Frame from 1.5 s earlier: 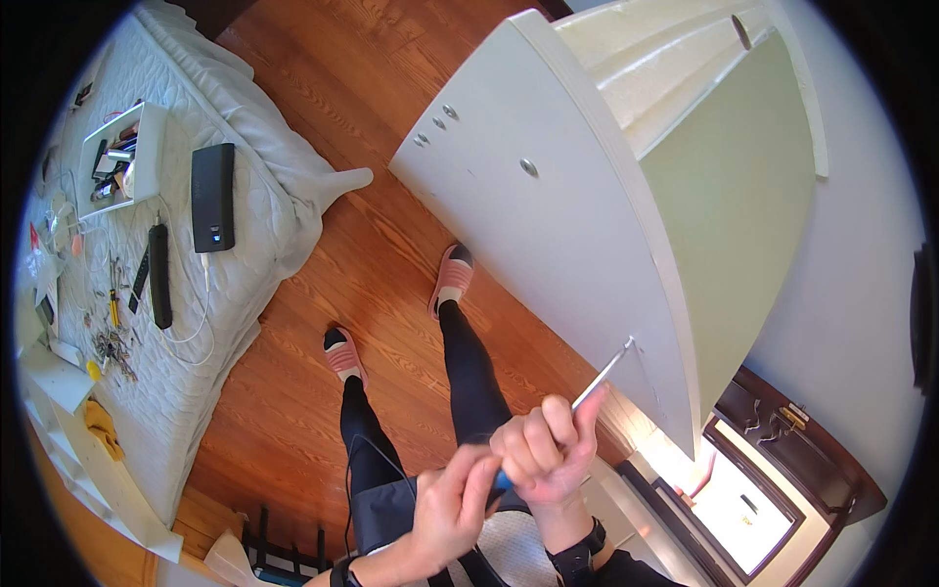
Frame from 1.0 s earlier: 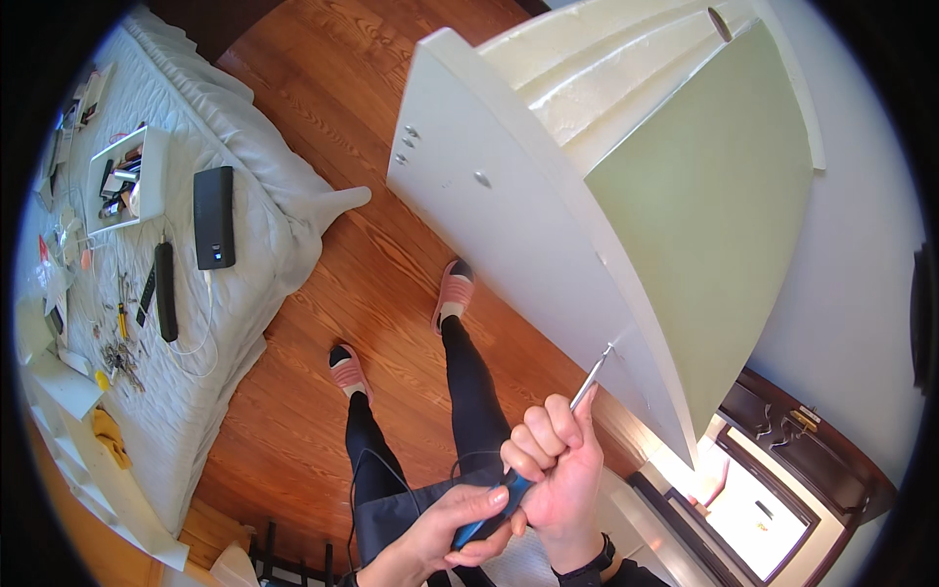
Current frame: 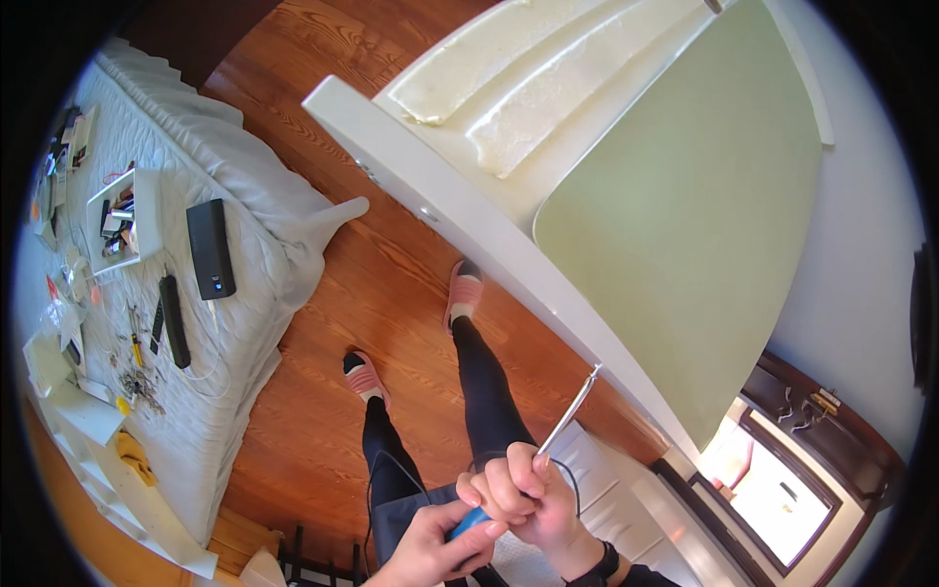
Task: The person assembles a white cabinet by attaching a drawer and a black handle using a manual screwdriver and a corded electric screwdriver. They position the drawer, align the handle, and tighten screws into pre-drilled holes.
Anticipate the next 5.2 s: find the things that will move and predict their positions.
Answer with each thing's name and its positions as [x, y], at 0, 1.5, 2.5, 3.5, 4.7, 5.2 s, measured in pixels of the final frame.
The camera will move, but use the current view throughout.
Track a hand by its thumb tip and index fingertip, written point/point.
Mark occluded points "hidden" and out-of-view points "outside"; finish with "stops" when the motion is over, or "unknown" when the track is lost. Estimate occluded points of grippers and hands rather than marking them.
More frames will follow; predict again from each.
blue-handled screwdriver: [521, 477] [521, 480] [524, 473] [523, 461] [518, 480] [494, 486]
left hand: [495, 528]/[505, 527] [463, 489]/[493, 550] [480, 503]/[497, 538] [507, 506]/[485, 508] [465, 487]/[491, 524] [471, 513]/[476, 523]
right hand: [551, 449]/[540, 494] [575, 421]/[547, 478] [567, 414]/[555, 465] [569, 401]/[552, 451] [566, 421]/[539, 477] [577, 520]/[554, 489]

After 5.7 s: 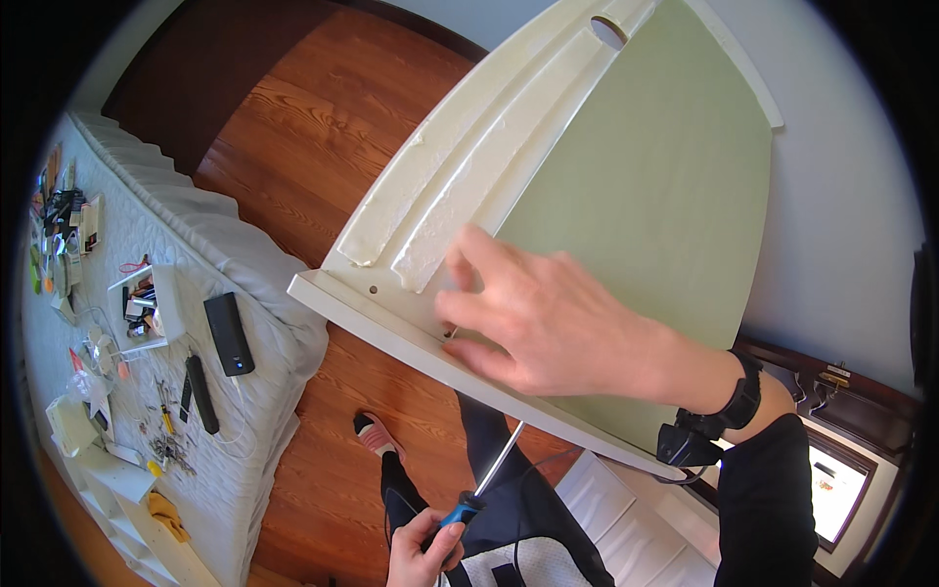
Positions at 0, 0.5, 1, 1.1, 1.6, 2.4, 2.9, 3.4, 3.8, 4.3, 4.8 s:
blue-handled screwdriver: [472, 499] [479, 509] [474, 492] [479, 493] [493, 494] [490, 500] [499, 502] [494, 490] stops
green desk mat with blue underside: [653, 205] [680, 175] [681, 212] [686, 210] [677, 201] [681, 192] [682, 170] [681, 162] [681, 161] [684, 154] [686, 179]
left hand: [457, 521]/[462, 530] [448, 515]/[485, 552] [474, 517]/[458, 504] [467, 520]/[468, 509] [485, 523]/[478, 502] [495, 526]/[487, 502] [470, 505]/[521, 507] [482, 522]/[487, 477] [486, 524]/[496, 503] [467, 503]/[525, 514] [493, 521]/[487, 497]
right hand: [476, 334]/[473, 317] [704, 260]/[697, 263] [661, 289]/[655, 284] [636, 336]/[633, 315] [572, 414]/[587, 329] [573, 414]/[587, 335] [580, 416]/[597, 336] [578, 412]/[598, 332] [581, 418]/[600, 340] [576, 416]/[593, 339] [575, 419]/[588, 345]

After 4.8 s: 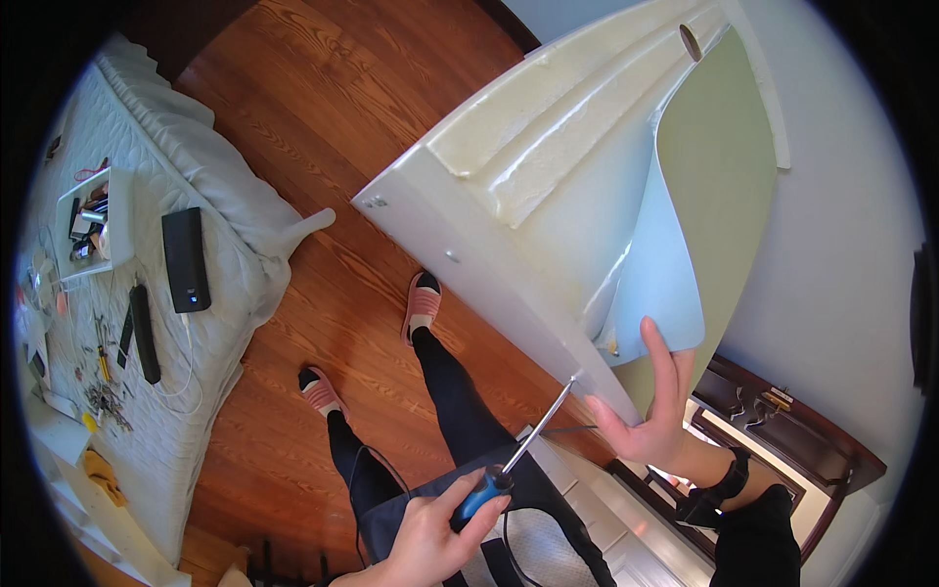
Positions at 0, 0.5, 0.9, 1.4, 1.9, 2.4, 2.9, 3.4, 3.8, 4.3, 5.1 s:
blue-handled screwdriver: [502, 475] [498, 483] [509, 472] [325, 475] [349, 580] [156, 408] [161, 463] [124, 430] [152, 457] [198, 490] [205, 504]
green desk mat with blue underside: [719, 191] [721, 181] [723, 185] [704, 206] [693, 194] [684, 192] [709, 183] stops
left hand: [507, 502]/[492, 476] [486, 497]/[508, 489] [503, 493]/[516, 475] [342, 503]/[342, 508] outside [170, 407]/[176, 402] [154, 455]/[158, 450] [129, 429]/[132, 424] [152, 454]/[155, 448] [186, 487]/[189, 481] [186, 477]/[189, 472]
right hand: [601, 396]/[643, 323] [612, 402]/[641, 328] [601, 393]/[644, 322] [632, 370]/[672, 303] [687, 294]/[707, 260] [579, 365]/[591, 301] [554, 277]/[540, 241] [492, 217]/[580, 111] [479, 213]/[563, 111] [442, 213]/[553, 103] [459, 179]/[478, 175]

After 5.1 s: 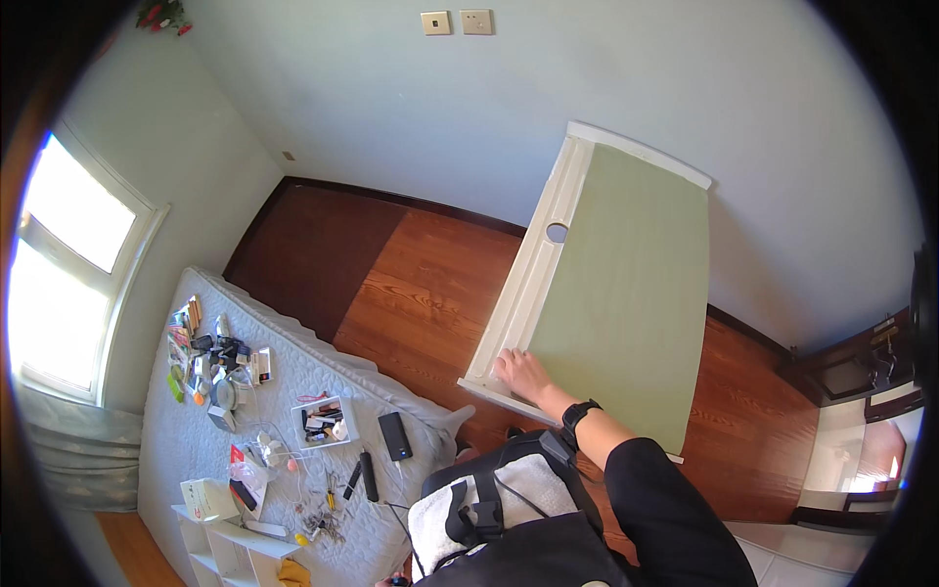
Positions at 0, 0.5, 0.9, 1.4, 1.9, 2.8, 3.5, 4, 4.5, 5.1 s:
blue-handled screwdriver: [396, 581] [396, 581] [399, 582] outside outside [353, 576] [378, 556] [401, 537] [624, 424] outside
left hand: [385, 564]/[388, 561] [391, 576]/[394, 573] [390, 579]/[392, 576] outside outside [354, 574]/[358, 572] outside [397, 518]/[400, 529] [618, 427]/[612, 437] [525, 584]/[532, 586]
right hand: [500, 371]/[506, 366] [505, 358]/[508, 329] [505, 375]/[493, 341] [479, 376]/[459, 340] [505, 339]/[478, 317] [610, 415]/[609, 405] [664, 414]/[654, 415] [657, 425]/[650, 427] [658, 407]/[644, 411] [669, 393]/[658, 394]

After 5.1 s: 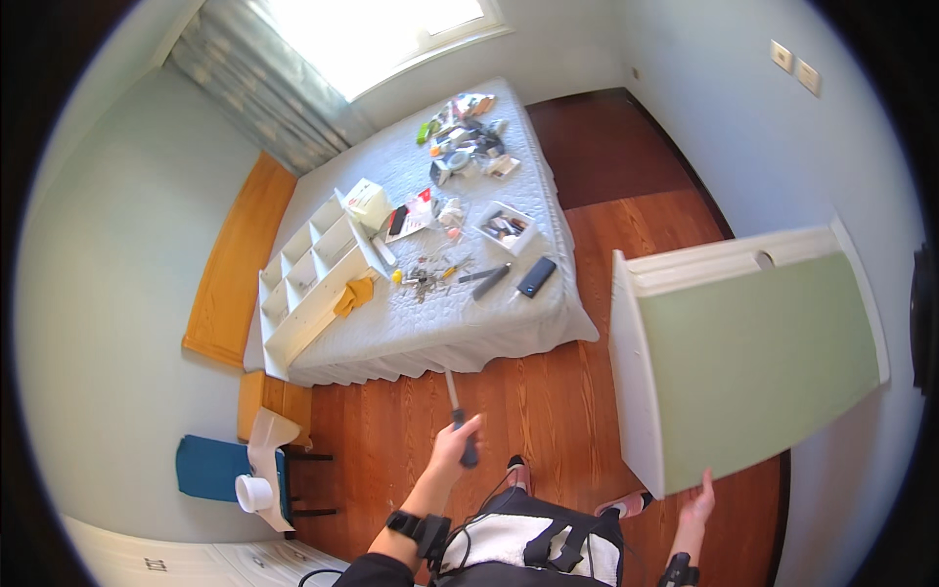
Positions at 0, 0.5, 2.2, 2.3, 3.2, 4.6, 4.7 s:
blue-handled screwdriver: [459, 418] [370, 419] [446, 298] [446, 298] [446, 298] hidden hidden
white plastic drawer: [505, 227] [505, 227] [488, 180] [488, 184] [525, 206] [659, 520] [656, 507]
left hand: [477, 418]/[475, 428] [381, 416]/[382, 419] [444, 318]/[444, 321] [441, 319]/[441, 322] [423, 281]/[427, 285] [635, 390]/[622, 399] [631, 388]/[619, 394]
right hand: [709, 472]/[702, 468] [600, 421]/[598, 420] [502, 198]/[502, 183] [499, 201]/[498, 187] [538, 220]/[545, 227] [666, 569]/[670, 568] [667, 556]/[672, 553]

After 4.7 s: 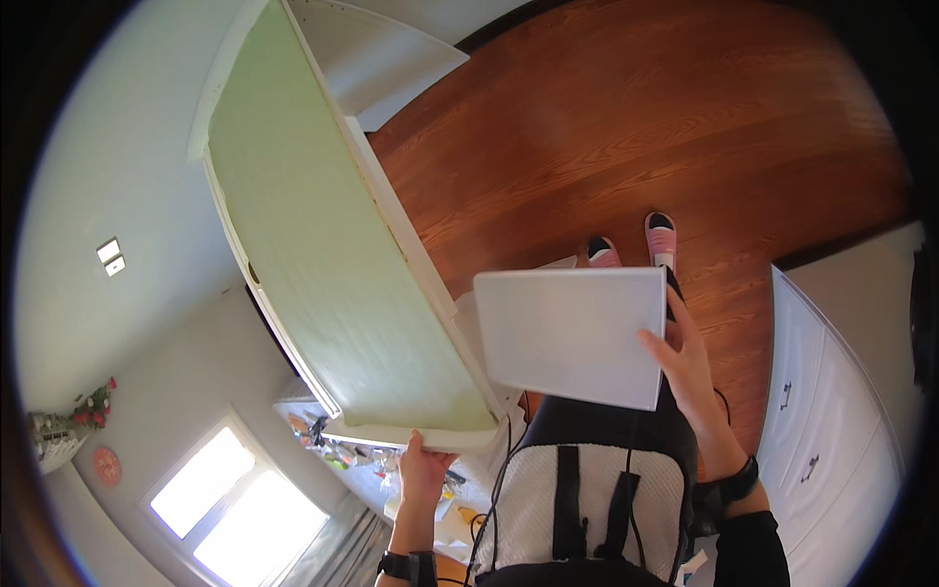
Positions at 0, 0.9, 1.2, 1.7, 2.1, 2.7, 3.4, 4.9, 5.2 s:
white plastic drawer: [572, 335] [553, 345] [552, 342] [483, 358] [466, 366] [492, 362] [723, 285] [499, 527] [463, 509]
left hand: [414, 429]/[433, 420] [409, 446]/[425, 439] [407, 449]/[420, 442] [407, 452]/[421, 446] [410, 453]/[425, 445] [412, 455]/[426, 446] [429, 426]/[437, 434] [516, 543]/[525, 529] [483, 518]/[484, 508]
right hand: [642, 339]/[653, 289] [616, 367]/[622, 289] [605, 371]/[617, 286] [507, 397]/[525, 329] [475, 367]/[477, 348] [502, 378]/[521, 345] [810, 308]/[804, 234] [417, 349]/[403, 335] [435, 325]/[414, 308]

